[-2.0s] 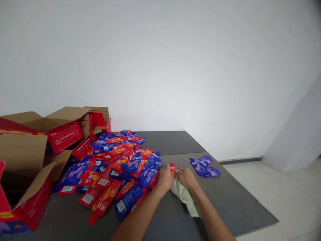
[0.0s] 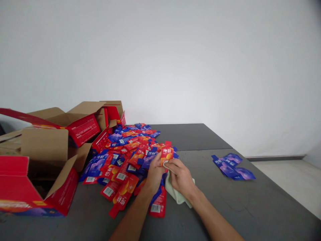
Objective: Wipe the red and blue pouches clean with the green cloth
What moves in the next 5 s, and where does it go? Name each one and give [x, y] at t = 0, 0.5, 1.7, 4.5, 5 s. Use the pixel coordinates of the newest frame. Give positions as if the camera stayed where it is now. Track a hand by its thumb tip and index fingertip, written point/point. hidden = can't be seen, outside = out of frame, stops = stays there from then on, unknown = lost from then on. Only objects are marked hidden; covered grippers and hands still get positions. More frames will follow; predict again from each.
light green cloth: [174, 189] [176, 189] [174, 195] [227, 204] [225, 211]
red pouch: [167, 156] [166, 159] hidden [149, 159] [149, 159]
blue pouch: [226, 169] [226, 169] [226, 169] [205, 168] [200, 169]
blue pouch: [231, 159] [231, 159] [231, 159] [231, 159] [218, 167]
left hand: [168, 168]/[167, 152] [166, 162]/[162, 150] unknown
right hand: [172, 170]/[163, 165] [176, 165]/[173, 161] [172, 174]/[162, 168] [220, 175]/[215, 167] [214, 181]/[208, 172]

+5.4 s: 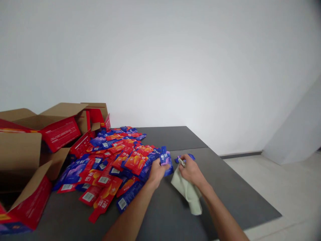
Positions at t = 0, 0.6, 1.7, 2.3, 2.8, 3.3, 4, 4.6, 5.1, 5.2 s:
light green cloth: [187, 190] [157, 190] [155, 188] [156, 190] [157, 186] [157, 186] [153, 193] [157, 191] [187, 200] [192, 201]
blue pouch: [166, 162] [151, 157] [152, 159] [151, 158] [151, 161] [150, 161] [150, 161] [133, 158] stops
left hand: [171, 165]/[168, 159] [151, 173]/[151, 156] [151, 175]/[155, 156] [150, 169]/[152, 153] [151, 163]/[149, 156] unknown
right hand: [182, 165]/[180, 159] [153, 170]/[145, 166] [155, 168]/[147, 164] [155, 169]/[148, 167] [157, 164]/[156, 162] [158, 165]/[152, 160] [151, 173]/[142, 170] [158, 168]/[151, 166] [184, 169]/[180, 169] [189, 171]/[186, 171]

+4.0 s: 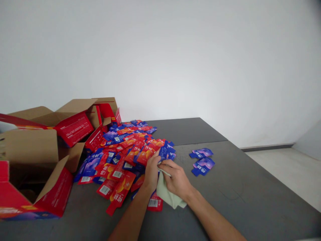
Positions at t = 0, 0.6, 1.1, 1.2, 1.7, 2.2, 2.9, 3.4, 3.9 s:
light green cloth: [169, 193] [173, 190] [207, 200] [213, 202] [215, 203] [185, 179] [175, 176] [171, 187] [173, 182]
blue pouch: [163, 157] [145, 153] stops
blue pouch: [203, 166] [203, 166] [198, 165] [205, 164] [206, 168] [170, 161] [163, 161] [163, 153] [162, 158]
left hand: [159, 157]/[161, 150] [154, 155]/[153, 147] [193, 165]/[196, 160] [201, 167]/[202, 161] [201, 171]/[204, 164] [170, 158]/[173, 151] [167, 168]/[169, 152] [162, 168]/[164, 148] [162, 159]/[159, 147]
right hand: [166, 171]/[155, 167] [172, 165]/[165, 162] [201, 165]/[197, 166] [208, 168]/[204, 167] [209, 166]/[204, 166] [183, 153]/[178, 150] [175, 156]/[168, 149] [168, 169]/[156, 165] [173, 157]/[170, 155]

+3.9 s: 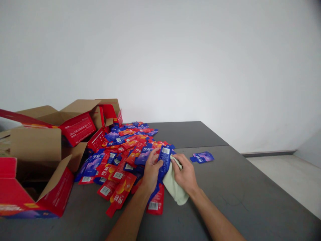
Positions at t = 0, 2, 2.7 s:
light green cloth: [175, 185] [172, 195] [175, 192]
blue pouch: [164, 161] [161, 162] [148, 154]
left hand: [164, 162]/[161, 149] [159, 156]/[162, 149] [154, 162]/[159, 155]
right hand: [174, 160]/[171, 158] [170, 174]/[160, 174] [174, 167]/[166, 165]

